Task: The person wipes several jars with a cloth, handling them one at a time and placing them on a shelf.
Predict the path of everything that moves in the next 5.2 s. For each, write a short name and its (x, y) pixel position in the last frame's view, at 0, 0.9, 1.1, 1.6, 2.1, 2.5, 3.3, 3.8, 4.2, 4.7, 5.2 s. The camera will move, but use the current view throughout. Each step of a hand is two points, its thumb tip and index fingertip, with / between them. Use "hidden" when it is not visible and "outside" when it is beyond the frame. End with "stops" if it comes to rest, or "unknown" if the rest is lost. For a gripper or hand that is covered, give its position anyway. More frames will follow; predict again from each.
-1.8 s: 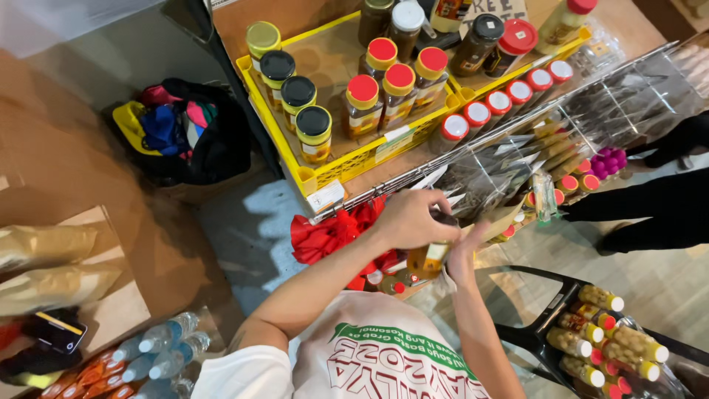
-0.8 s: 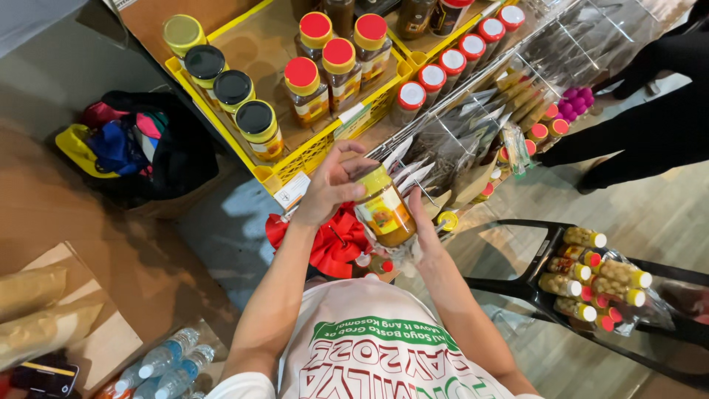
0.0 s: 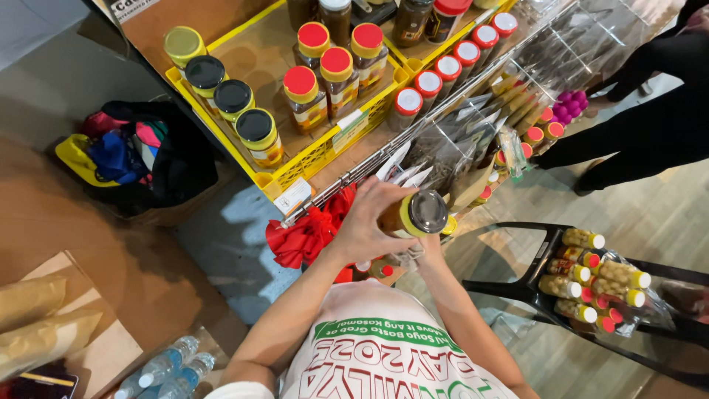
black-lidded jar with yellow label: (412, 215) (413, 229) (424, 218) (425, 225) (417, 211) (421, 192) (396, 236) (372, 217) (369, 214) (346, 199) (343, 201)
off-white wiping cloth: (410, 254) (422, 194) (438, 192) (445, 199) (448, 186) (437, 206) (408, 194) (382, 173) (392, 180) (412, 195) (371, 193)
left hand: (422, 252)/(417, 198) (405, 247)/(406, 221) (425, 259)/(403, 218) (434, 270)/(426, 228) (417, 240)/(403, 206) (417, 210)/(404, 176) (387, 230)/(402, 229) (363, 210)/(372, 214) (363, 208)/(370, 210) (331, 204)/(345, 173) (344, 210)/(330, 191)
right hand: (415, 208)/(412, 203) (428, 231)/(430, 175) (412, 212)/(447, 175) (418, 218)/(444, 177) (425, 191)/(458, 172) (438, 213)/(453, 176) (428, 203)/(406, 203) (396, 191)/(385, 180) (385, 194)/(383, 187) (441, 182)/(433, 182) (393, 175)/(359, 165)

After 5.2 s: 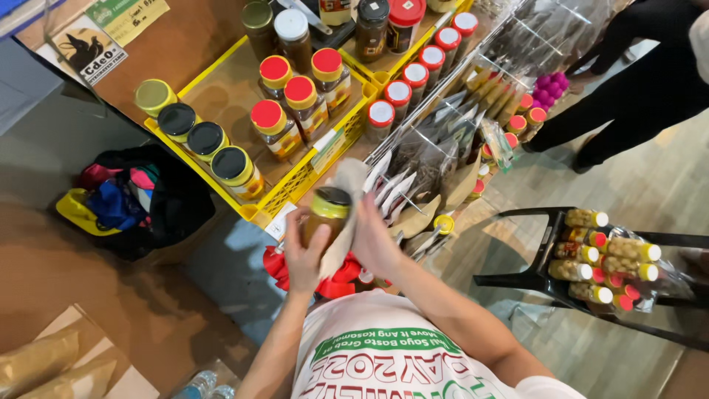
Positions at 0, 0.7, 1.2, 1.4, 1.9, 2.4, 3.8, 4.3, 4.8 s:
black-lidded jar with yellow label: (325, 219) (317, 222) (274, 209) (285, 220) (362, 233) (349, 249) (345, 239) (360, 245) (212, 129)
off-white wiping cloth: (346, 211) (337, 204) (328, 242) (334, 225) (373, 191) (379, 280) (375, 244) (374, 207) (374, 239)
left hand: (326, 229)/(311, 211) (334, 240)/(300, 222) (260, 222)/(266, 205) (265, 231)/(286, 210) (385, 269)/(351, 218) (360, 248)/(344, 225) (318, 209)/(349, 195) (380, 273)/(364, 225) (239, 143)/(195, 117)
right hand: (362, 191)/(332, 184) (335, 206)/(321, 194) (339, 233)/(330, 240) (340, 226)/(328, 227) (393, 221)/(386, 207) (372, 232)/(352, 239) (376, 239)/(365, 250) (389, 234)/(375, 234) (379, 235)/(367, 239)

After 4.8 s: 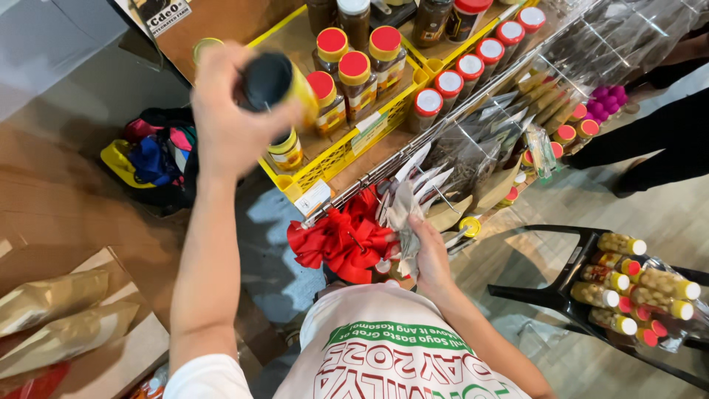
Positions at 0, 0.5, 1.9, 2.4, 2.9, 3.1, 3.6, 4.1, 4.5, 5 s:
black-lidded jar with yellow label: (277, 89) (285, 67) (266, 48) (266, 48) (266, 48) (266, 48) (266, 48) (266, 48) (247, 36) (230, 40)
off-white wiping cloth: (405, 227) (410, 237) (420, 232) (422, 234) (421, 232) (417, 229) (422, 230) (415, 234) (423, 238) (421, 237)
red-lidded jar with yellow seal: (326, 102) (326, 102) (312, 96) (316, 96) (315, 118) (313, 117) (307, 120) stops
left hand: (297, 108)/(261, 75) (300, 83)/(283, 65) (319, 112)/(316, 96) (324, 112)/(314, 87) (319, 131)/(312, 104) (321, 132)/(309, 104) (262, 26)/(250, 28) (276, 45)/(251, 19) (258, 34)/(251, 8) (238, 37)/(204, 7)
right hand: (411, 224)/(397, 226) (414, 233)/(405, 232) (422, 235)/(415, 231) (423, 233)/(416, 228) (422, 232)/(414, 228) (420, 232)/(411, 228) (425, 234)/(418, 232) (419, 234)/(414, 235) (426, 238)/(423, 240) (424, 238)/(421, 239)

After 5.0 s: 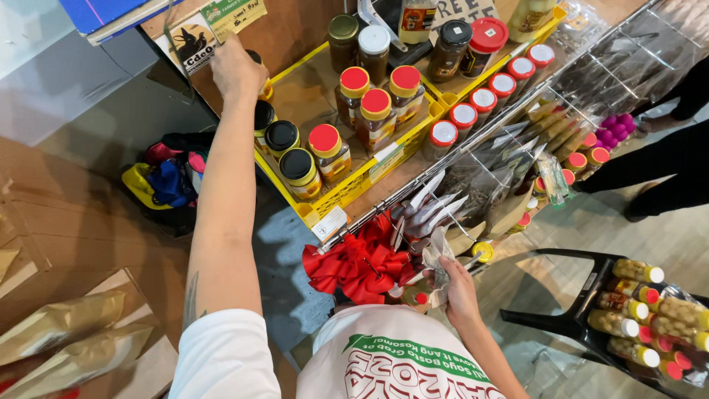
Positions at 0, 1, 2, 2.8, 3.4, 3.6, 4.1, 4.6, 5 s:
off-white wiping cloth: (438, 264) (427, 262) (398, 249) (336, 186) (330, 193) (331, 192) (335, 218) (343, 219) (347, 216)
left hand: (265, 72)/(235, 45) (319, 181)/(293, 160) (278, 161)/(302, 135) (241, 144)/(280, 107) (259, 141)/(281, 118) (252, 145)/(284, 104) (233, 119)/(262, 83) (237, 120)/(255, 85) (229, 117)/(255, 87)
right hand: (441, 264)/(438, 265) (431, 264)/(424, 262) (396, 258)/(396, 256) (303, 212)/(336, 188) (307, 206)/(333, 186) (308, 207)/(334, 185) (322, 232)/(334, 212) (333, 235)/(346, 204) (335, 234)/(345, 208)

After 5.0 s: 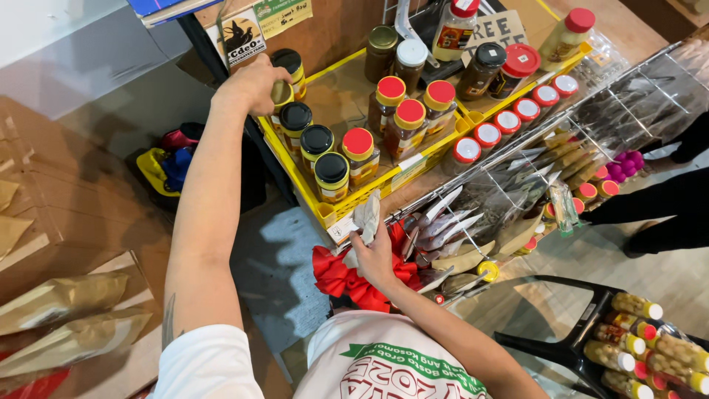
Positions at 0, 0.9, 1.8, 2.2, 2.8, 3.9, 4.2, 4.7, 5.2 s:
black-lidded jar with yellow label: (288, 70) (276, 67) (272, 71) (272, 71) (272, 71) (272, 71) (272, 71) (272, 71) (256, 83)
off-white wiping cloth: (367, 221) (379, 222) (400, 181) (334, 84) (309, 116) (291, 97) (294, 80) (286, 52) (262, 55)
left hand: (266, 112)/(293, 86) (290, 69)/(256, 70) (256, 126)/(254, 120) (352, 204)/(325, 186) (352, 211)/(325, 190) (320, 205)/(296, 178) (242, 110)/(256, 98) (260, 118)/(271, 108) (259, 140)/(270, 125)
right hand: (354, 238)/(365, 212) (366, 239)/(374, 220) (374, 203)/(387, 189) (316, 126)/(332, 104) (305, 162)/(333, 139) (278, 138)/(309, 114) (276, 99)/(305, 96) (264, 70)/(297, 61) (240, 95)/(276, 72)

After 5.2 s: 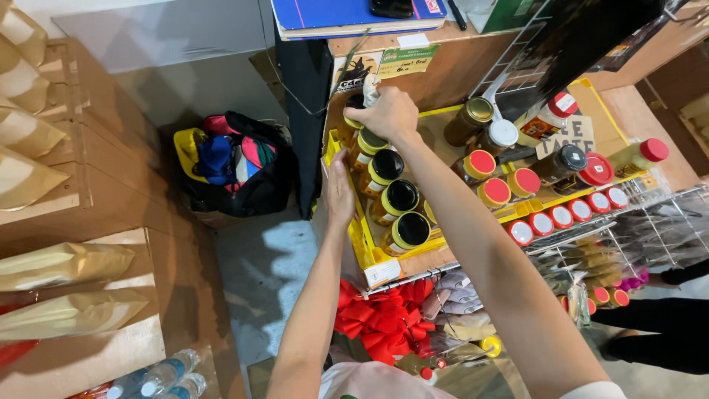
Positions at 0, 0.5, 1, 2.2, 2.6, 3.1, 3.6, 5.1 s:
off-white wiping cloth: (371, 91) (391, 86) (513, 260) (464, 350) (462, 290) (409, 171) (397, 174) (497, 338)
left hand: (338, 167)/(347, 154) (342, 167)/(342, 151) (413, 168)/(418, 158) (455, 216)/(433, 180) (394, 272)/(382, 240) (406, 262)/(379, 236) (407, 260)/(381, 237) (510, 231)/(507, 204)
right hand: (339, 122)/(374, 107) (379, 98)/(392, 110) (515, 254)/(518, 252) (465, 347)/(459, 346) (463, 295)/(458, 284) (390, 200)/(419, 179) (380, 207)/(409, 180) (500, 343)/(495, 334)

